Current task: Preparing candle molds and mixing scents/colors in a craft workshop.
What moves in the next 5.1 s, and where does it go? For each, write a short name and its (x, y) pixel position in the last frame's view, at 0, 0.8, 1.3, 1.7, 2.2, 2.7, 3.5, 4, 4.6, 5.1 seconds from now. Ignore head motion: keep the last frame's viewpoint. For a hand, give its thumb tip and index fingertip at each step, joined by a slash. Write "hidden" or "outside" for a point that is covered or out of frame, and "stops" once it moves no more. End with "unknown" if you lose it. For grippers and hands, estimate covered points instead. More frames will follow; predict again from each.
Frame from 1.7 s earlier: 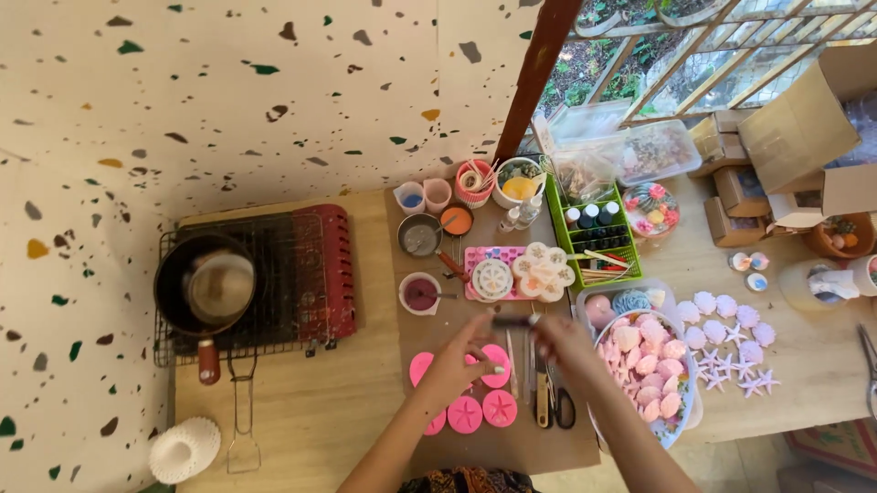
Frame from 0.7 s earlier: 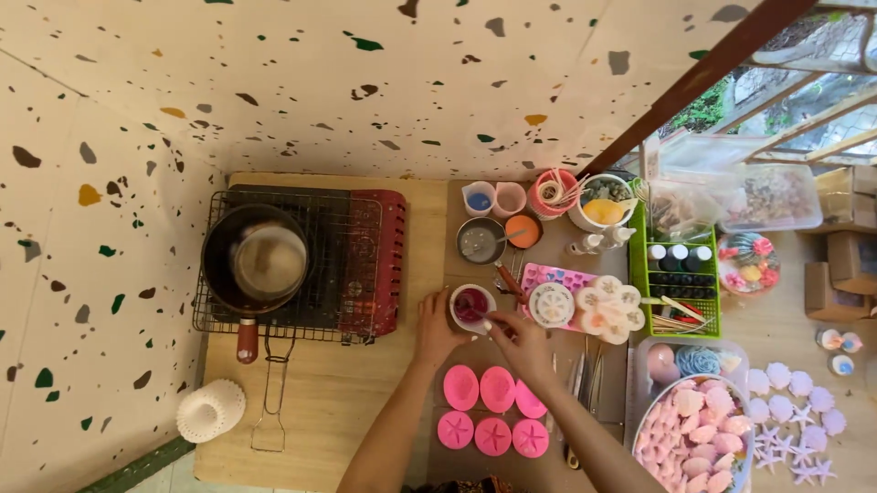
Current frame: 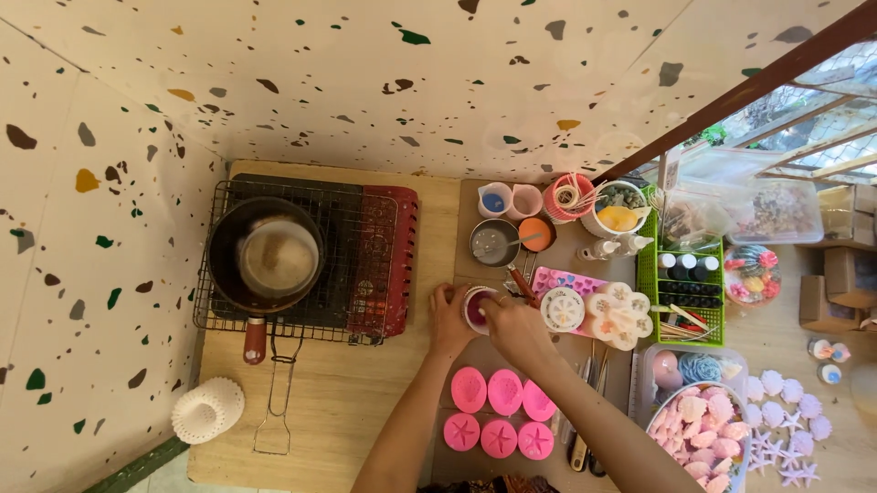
translucent plastic pouring cup: (478, 310) (485, 314) (482, 312) (481, 314) (485, 315) (485, 315) (485, 315) (485, 315) (487, 294) (506, 276)
small metal stirring spoon: (499, 319) (497, 324) (490, 323) (492, 328) hidden hidden hidden hidden (505, 257) (505, 257)
left hand: (487, 324)/(469, 285) (475, 334)/(465, 323) (468, 330)/(468, 317) (469, 332)/(469, 318) (446, 339)/(443, 332) (425, 418)/(432, 411) (420, 456)/(429, 451) (373, 484)/(380, 474) outside (424, 435)/(430, 426)
right hand: (489, 317)/(488, 312) (523, 351)/(517, 339) (513, 353)/(501, 338) (515, 359)/(501, 346) (490, 340)/(482, 330) (496, 328)/(497, 323) (568, 333)/(562, 322) (553, 264)/(562, 240) (494, 280)/(485, 281) (534, 261)/(530, 251)

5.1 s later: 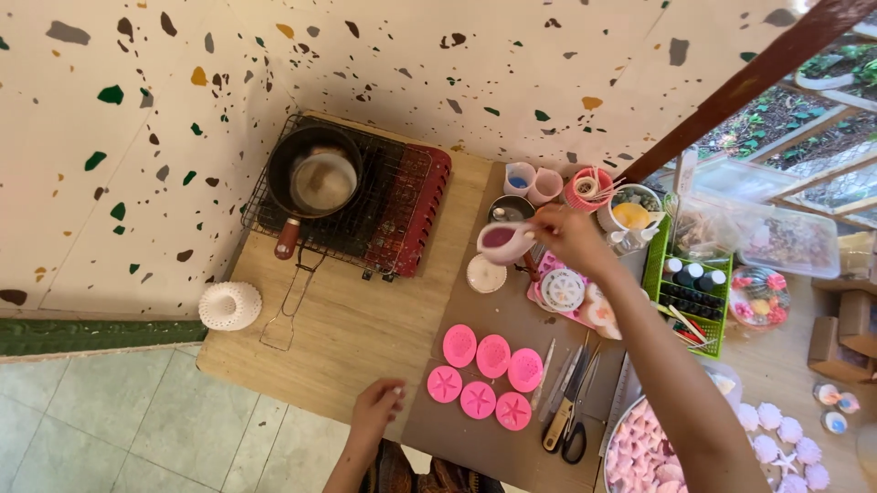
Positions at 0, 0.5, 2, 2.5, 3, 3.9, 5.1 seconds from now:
translucent plastic pouring cup: (504, 242) (580, 311) (530, 466) (528, 463) (528, 465) (528, 465) (534, 468)
left hand: (395, 389)/(403, 384) (437, 354)/(452, 343) (334, 442)/(329, 388) stops
right hand: (533, 235)/(531, 225) (633, 315)/(663, 317) (542, 472)/(554, 474) (537, 464)/(547, 466) (537, 465)/(547, 468) (540, 467)/(548, 469) (547, 474)/(557, 475)

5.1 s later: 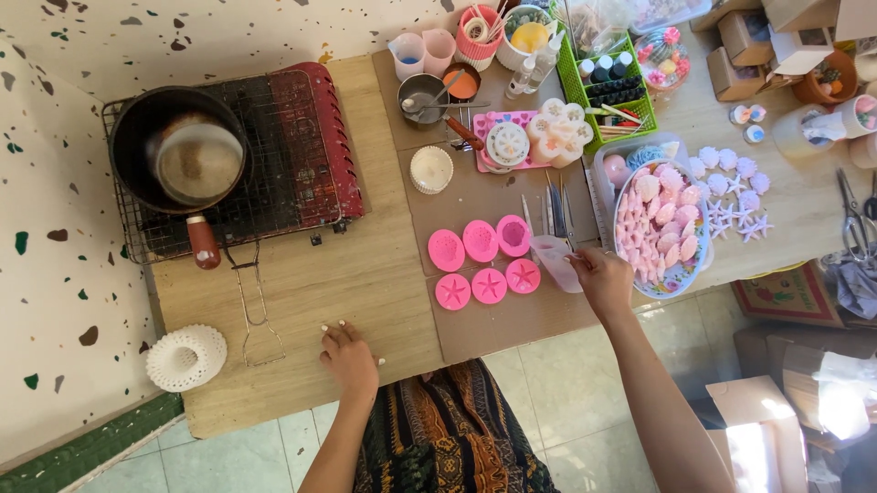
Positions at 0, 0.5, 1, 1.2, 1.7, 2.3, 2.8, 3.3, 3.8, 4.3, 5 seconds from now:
translucent plastic pouring cup: (556, 263) (555, 264) (556, 264) (556, 264) (555, 294) (555, 299) stops
right hand: (569, 258)/(578, 254) (567, 258)/(575, 255) (567, 259)/(575, 256) (570, 262)/(578, 256) (572, 292)/(580, 287) (568, 297)/(575, 293) (569, 300)/(576, 295) (570, 301)/(576, 297) stops

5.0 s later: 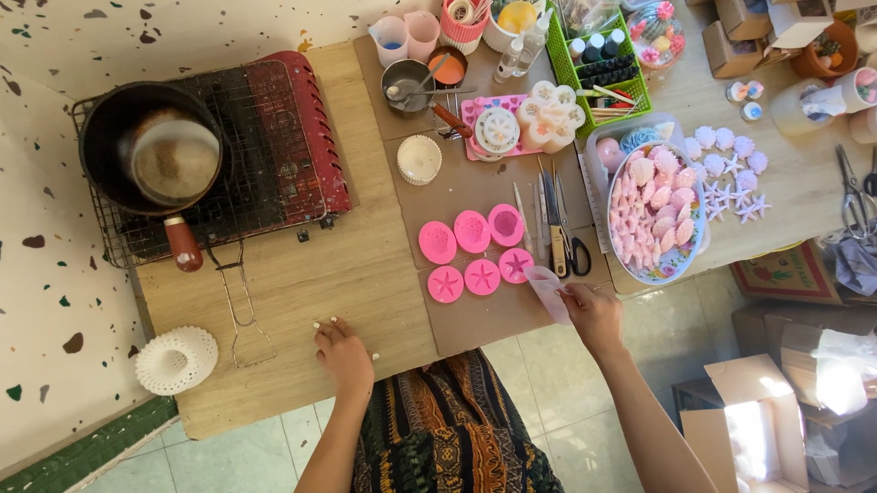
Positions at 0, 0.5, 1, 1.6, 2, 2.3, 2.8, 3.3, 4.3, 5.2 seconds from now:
translucent plastic pouring cup: (548, 293) (548, 293) (550, 295) (513, 311) (512, 312) (512, 313) (513, 312) (514, 307) (465, 325) (471, 320)
right hand: (561, 292)/(568, 291) (560, 293)/(567, 291) (565, 298)/(572, 294) (523, 309)/(533, 307) (519, 309)/(528, 305) (518, 308)/(527, 305) (521, 308)/(531, 306) (526, 312)/(538, 308) (469, 320)/(480, 317) (484, 325)/(494, 324)

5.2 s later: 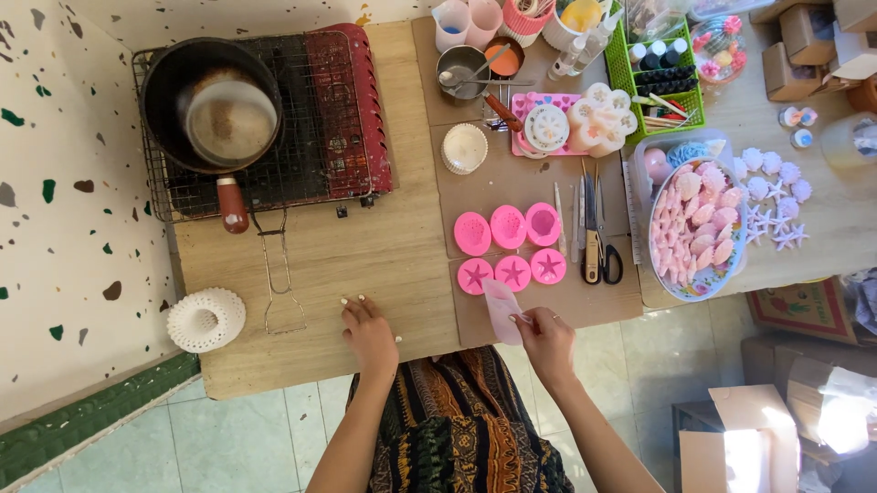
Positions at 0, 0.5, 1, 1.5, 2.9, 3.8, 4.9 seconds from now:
translucent plastic pouring cup: (503, 311) (526, 277) (523, 259) (514, 255) (517, 256) (529, 252) (552, 254)
right hand: (516, 318)/(526, 317) (547, 287)/(558, 283) (534, 255)/(544, 251) (523, 249)/(534, 247) (523, 248)/(532, 246) (538, 245)/(551, 244) (559, 245)/(570, 242)

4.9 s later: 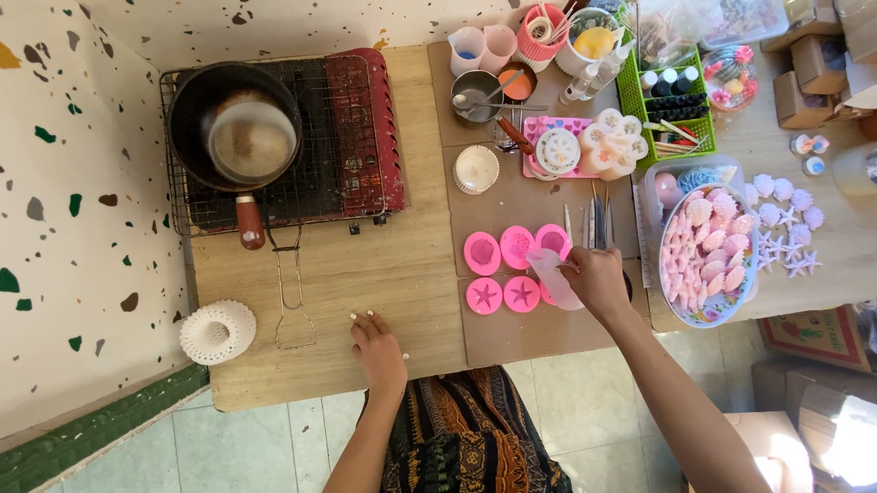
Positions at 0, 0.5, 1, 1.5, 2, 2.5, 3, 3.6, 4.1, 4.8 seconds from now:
translucent plastic pouring cup: (554, 277) (552, 273) (554, 273) (554, 271) (555, 272) (561, 273) (559, 275) (555, 273) (555, 272) (583, 289)
right hand: (560, 268)/(571, 266) (556, 262)/(568, 260) (558, 261)/(570, 260) (559, 260)/(569, 259) (560, 260)/(569, 259) (572, 266)/(585, 263) (571, 269)/(583, 266) (565, 266)/(573, 264) (566, 265)/(573, 264) (620, 300)/(633, 294)

